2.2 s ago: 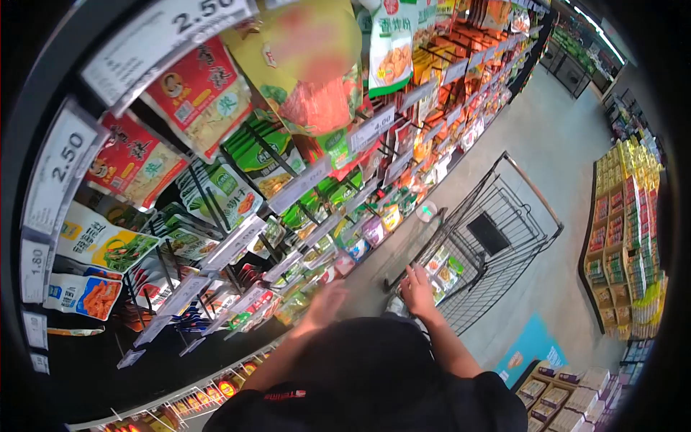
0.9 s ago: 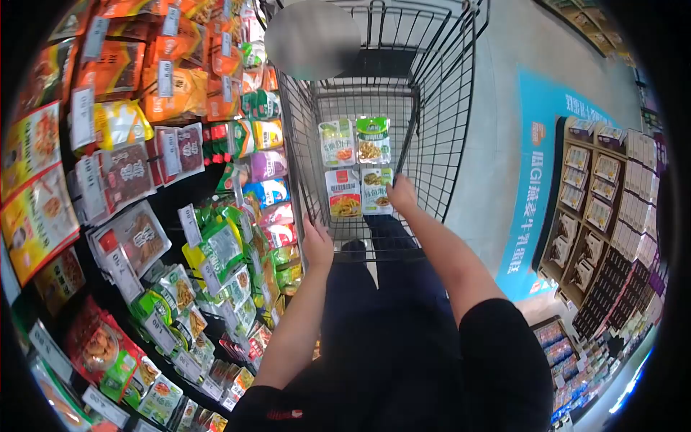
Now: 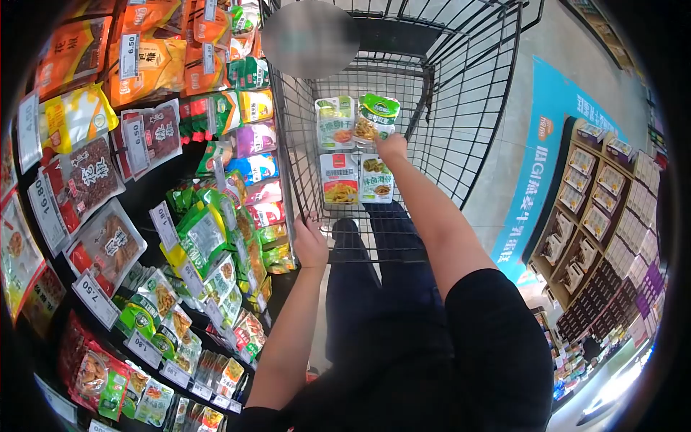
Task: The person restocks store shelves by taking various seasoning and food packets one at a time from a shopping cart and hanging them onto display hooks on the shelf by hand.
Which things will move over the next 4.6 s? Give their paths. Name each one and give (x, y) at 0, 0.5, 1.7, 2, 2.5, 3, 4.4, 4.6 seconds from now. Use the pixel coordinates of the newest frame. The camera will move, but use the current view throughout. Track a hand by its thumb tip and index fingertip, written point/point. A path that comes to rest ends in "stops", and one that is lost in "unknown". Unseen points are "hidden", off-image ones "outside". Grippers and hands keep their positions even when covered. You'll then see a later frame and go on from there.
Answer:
green and white pickled bean pouch: (376, 119) (375, 121) (236, 417) (234, 424) outside outside (177, 413) (163, 417)
left hand: (309, 220)/(305, 213) (312, 221)/(307, 213) (233, 430)/(217, 422) outside outside outside (181, 422)/(175, 418) (168, 428)/(168, 422)
right hand: (374, 140)/(389, 140) (376, 143)/(383, 144) (281, 427)/(267, 427) (250, 426)/(235, 417) outside outside/(232, 426) (190, 431)/outside outside

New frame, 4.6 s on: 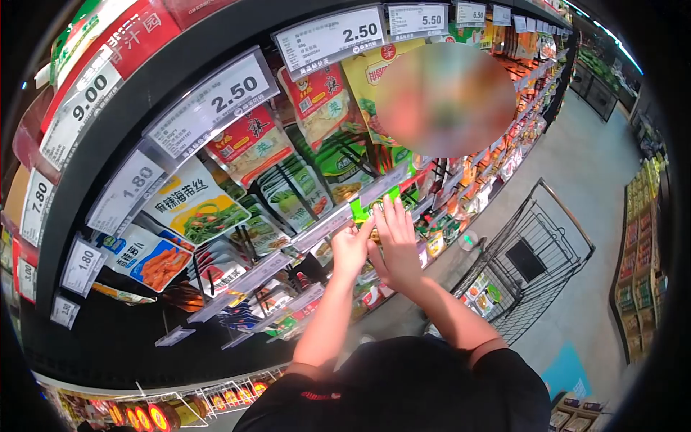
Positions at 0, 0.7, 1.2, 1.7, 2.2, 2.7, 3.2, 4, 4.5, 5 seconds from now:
green and white pickled bean pouch: (375, 214) (363, 193) (363, 180) (351, 178) stops
green and white pickled bean pouch: (489, 298) (489, 298) (489, 298) (489, 298) (489, 298) (489, 298) (492, 295) (525, 263) (514, 241) (489, 246)
left hand: (372, 216)/(373, 219) (368, 200)/(368, 188) (359, 193)/(358, 183) (351, 239)/(336, 224) (443, 300)/(446, 289) (483, 277)/(479, 268) (475, 278)/(473, 271) (483, 276)/(481, 262) (506, 240)/(506, 235) (477, 241)/(476, 237)
right hand: (372, 243)/(379, 210) (369, 220)/(371, 192) (365, 212)/(365, 185) (378, 241)/(376, 220) (459, 309)/(459, 310) (490, 321)/(489, 324) (485, 303)/(490, 312) (520, 279)/(523, 279) (517, 260)/(519, 251) (500, 256)/(495, 251)

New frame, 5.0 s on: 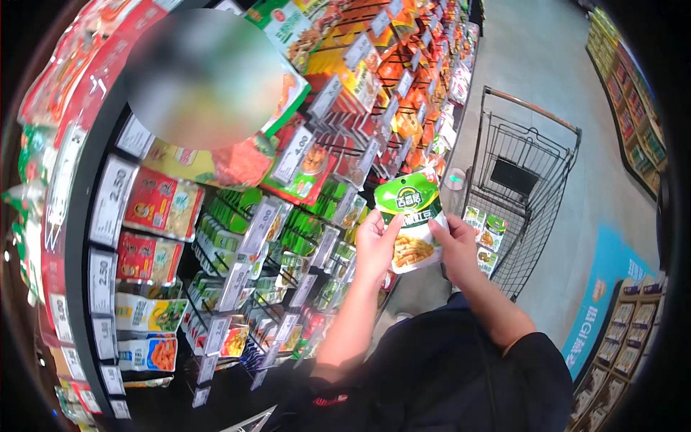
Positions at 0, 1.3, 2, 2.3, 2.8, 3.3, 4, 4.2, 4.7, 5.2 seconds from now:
green and white pickled bean pouch: (410, 221) (398, 254) (291, 245) (272, 232) (272, 224) stops
left hand: (398, 218)/(397, 213) (387, 250)/(389, 244) (292, 256)/(296, 252) (279, 251)/(283, 241) (283, 250)/(289, 243) (298, 275)/(275, 269) (463, 252)/(461, 233) (471, 239)/(464, 220) (461, 231)/(449, 225) (459, 228)/(450, 224)
right hand: (432, 224)/(425, 220) (414, 245)/(409, 233) (284, 287)/(269, 259) (268, 267)/(263, 239) (261, 261)/(244, 231) (319, 269)/(307, 257) (468, 277)/(467, 265) (488, 268)/(491, 260) (492, 238)/(501, 241) (491, 236)/(502, 232)

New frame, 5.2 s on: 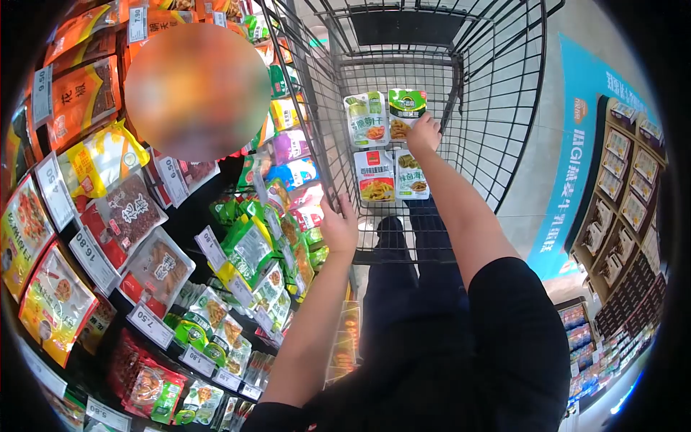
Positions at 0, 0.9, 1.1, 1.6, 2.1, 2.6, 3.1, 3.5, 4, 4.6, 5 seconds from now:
green and white pickled bean pouch: (407, 113) (407, 115) (365, 213) (268, 412) (252, 418) outside (259, 411) (240, 404) (198, 412) (187, 402) (193, 402)
left hand: (345, 197)/(330, 191) (349, 201)/(331, 192) (335, 225)/(308, 212) outside/(250, 422) (242, 431)/(252, 414) outside (256, 421)/(247, 409) (251, 415)/(238, 409) (219, 425)/(213, 421) (221, 414)/(210, 411) (280, 404)/(273, 403)
right hand: (410, 131)/(426, 118) (423, 132)/(421, 121) (399, 255)/(388, 224) (300, 427)/(285, 414) outside outside (265, 425)/(245, 417) outside outside (220, 428)/(199, 430) (313, 346)/(324, 344)

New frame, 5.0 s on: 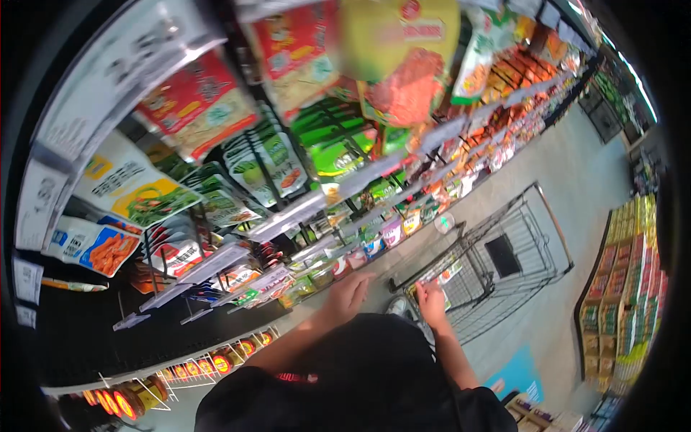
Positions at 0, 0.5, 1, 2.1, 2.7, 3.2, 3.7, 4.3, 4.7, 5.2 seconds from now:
white and light green dried radish pouch: (449, 273) (449, 273) (449, 273) (449, 265) (479, 268) (466, 263) (427, 256) (383, 259) (387, 263) (384, 258)
left hand: (366, 286)/(373, 277) (431, 292)/(441, 281) (445, 278)/(442, 263) (435, 275)/(436, 271) (437, 277)/(435, 270) (464, 245)/(466, 250) (417, 241)/(422, 247) (396, 250)/(418, 272) (396, 249)/(415, 270) (370, 263)/(371, 250)
right hand: (418, 286)/(423, 292) (419, 320)/(422, 316) (446, 303)/(446, 303) (449, 271)/(451, 274) (479, 279)/(477, 275) (470, 279)/(468, 269) (439, 265)/(434, 253) (475, 279)/(449, 266) (471, 272)/(455, 255) (412, 269)/(416, 243)

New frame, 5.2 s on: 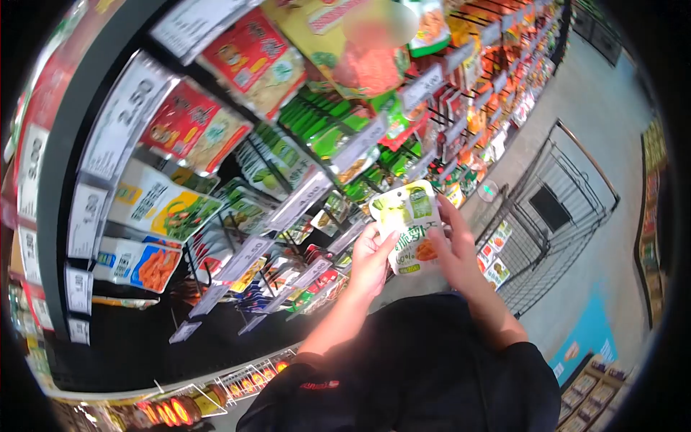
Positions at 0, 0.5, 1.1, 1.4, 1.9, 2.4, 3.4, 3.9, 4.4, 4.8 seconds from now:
white and light green dried radish pouch: (409, 227) (313, 214) (305, 208) (308, 195) (301, 191) stops
white and light green dried radish pouch: (500, 237) (500, 237) (500, 237) (500, 237) (500, 237) (500, 237) (502, 231) (537, 226) (505, 202) (463, 208)
left hand: (395, 234)/(395, 222) (311, 235)/(304, 224) (305, 232)/(300, 221) (306, 227)/(301, 220) (335, 263)/(320, 251) (472, 254)/(475, 243) (488, 236)/(484, 234) (493, 238)/(485, 231) (487, 187)/(496, 190) (440, 197)/(454, 193)
right hand: (434, 229)/(434, 202) (311, 255)/(306, 218) (298, 252)/(298, 220) (290, 242)/(280, 205) (376, 260)/(374, 239) (475, 264)/(476, 262) (504, 236)/(506, 239) (537, 240)/(534, 238) (521, 226)/(513, 220) (483, 215)/(475, 213)

